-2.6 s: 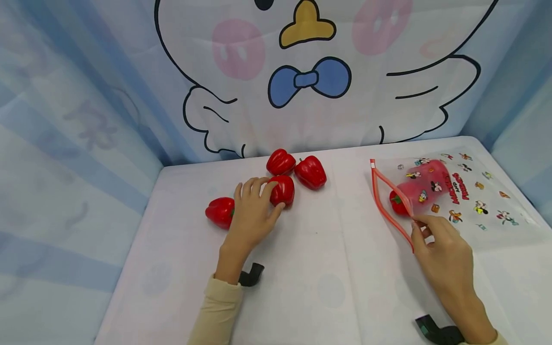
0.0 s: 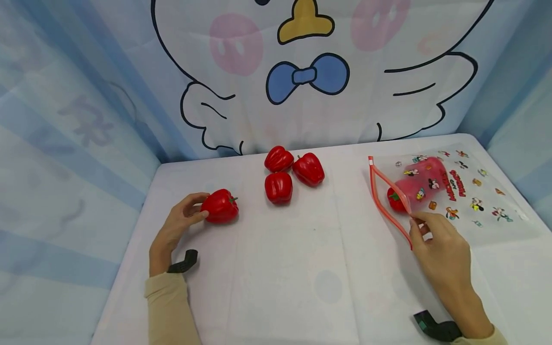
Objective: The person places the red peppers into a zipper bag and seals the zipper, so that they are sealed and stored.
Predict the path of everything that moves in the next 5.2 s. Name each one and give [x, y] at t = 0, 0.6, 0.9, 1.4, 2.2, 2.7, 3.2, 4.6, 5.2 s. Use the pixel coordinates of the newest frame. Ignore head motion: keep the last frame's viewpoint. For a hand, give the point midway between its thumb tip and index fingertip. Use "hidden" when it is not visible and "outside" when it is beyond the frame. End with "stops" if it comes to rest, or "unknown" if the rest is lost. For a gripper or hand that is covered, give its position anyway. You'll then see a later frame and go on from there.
red bell pepper: [219, 206] [224, 205] [226, 201] [235, 192] [256, 177] [273, 179] [290, 179] [358, 193] [375, 197]
left hand: [212, 203] [217, 201] [219, 197] [227, 189] [251, 179] [269, 181] [286, 181] [352, 189] [370, 192]

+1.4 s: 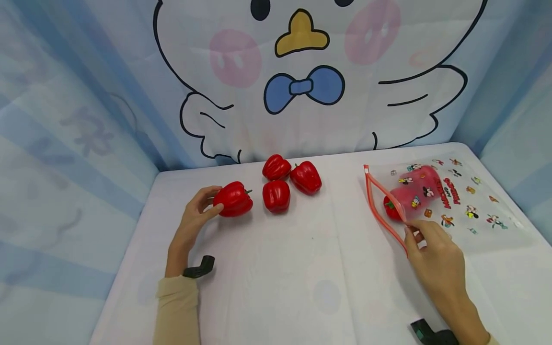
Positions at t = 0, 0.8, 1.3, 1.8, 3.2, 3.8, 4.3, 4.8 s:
red bell pepper: [233, 199] [254, 184] [271, 186] [287, 186] [354, 200] [371, 203] [382, 208] [390, 210]
red bell pepper: [404, 201] [404, 201] [404, 201] [404, 201] [404, 201] [404, 201] [416, 199] [423, 200]
left hand: [225, 196] [248, 186] [266, 188] [284, 188] [349, 196] [366, 198] [378, 204] [386, 207]

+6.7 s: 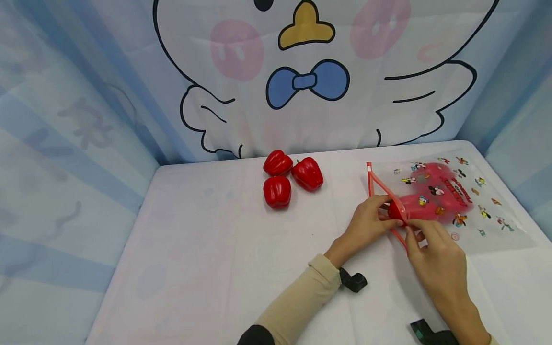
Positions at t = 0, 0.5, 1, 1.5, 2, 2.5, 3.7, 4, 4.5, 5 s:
red bell pepper: [277, 191] [277, 191] [277, 191] [277, 191] [277, 191] hidden [279, 190] [278, 190] [281, 191] [290, 190]
left hand: [399, 210] [395, 212] [381, 211] [351, 204] [321, 191] [299, 184] [280, 189] [279, 189] [280, 186] [288, 184]

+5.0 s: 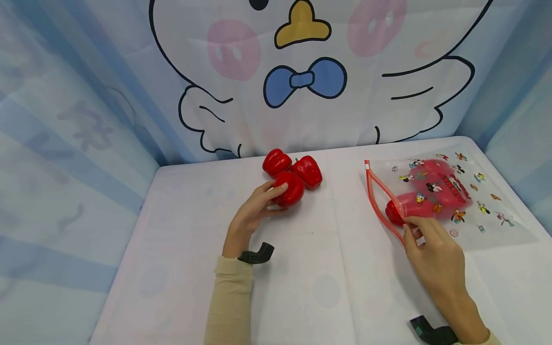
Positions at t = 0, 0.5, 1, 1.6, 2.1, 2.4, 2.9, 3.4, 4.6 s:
red bell pepper: [409, 208] [409, 208] [409, 208] [409, 208] [415, 208] [423, 209] [430, 211] [435, 212] [459, 215]
red bell pepper: [288, 189] [310, 194] [336, 196] [362, 203] [376, 209] [383, 213] [391, 215] [395, 216] [417, 219]
red bell pepper: [452, 193] [452, 193] [452, 193] [452, 193] [452, 193] [454, 193] [459, 194] [463, 194] [470, 188]
left hand: [286, 183] [307, 189] [335, 190] [363, 198] [374, 207] [382, 210] [391, 213] [391, 213] [401, 219]

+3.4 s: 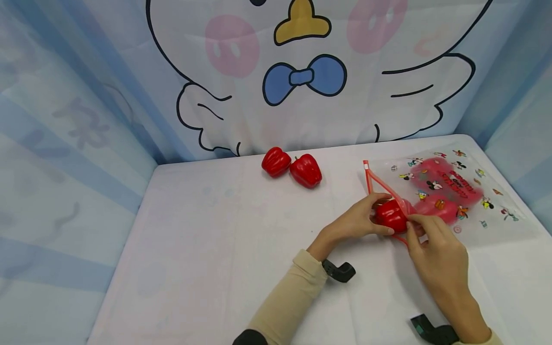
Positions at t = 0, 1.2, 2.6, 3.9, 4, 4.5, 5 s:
red bell pepper: [436, 210] [461, 213] [465, 214] stops
red bell pepper: [396, 215] [419, 217] stops
left hand: [391, 212] [402, 217] [389, 210] [334, 168] [327, 163] [290, 155] [279, 158]

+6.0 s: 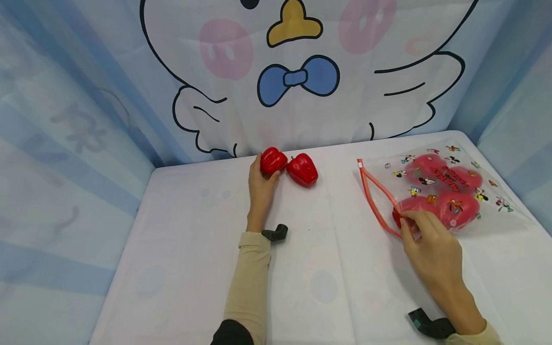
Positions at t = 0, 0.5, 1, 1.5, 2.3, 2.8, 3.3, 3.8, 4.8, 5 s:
red bell pepper: [273, 161] [273, 161] [270, 157] [277, 154] [294, 152] [312, 160] [329, 171] [341, 182] [357, 195] [364, 194]
left hand: [272, 163] [271, 162] [267, 159] [274, 156] [290, 152] [308, 161] [324, 171] [336, 181] [354, 194] [360, 193]

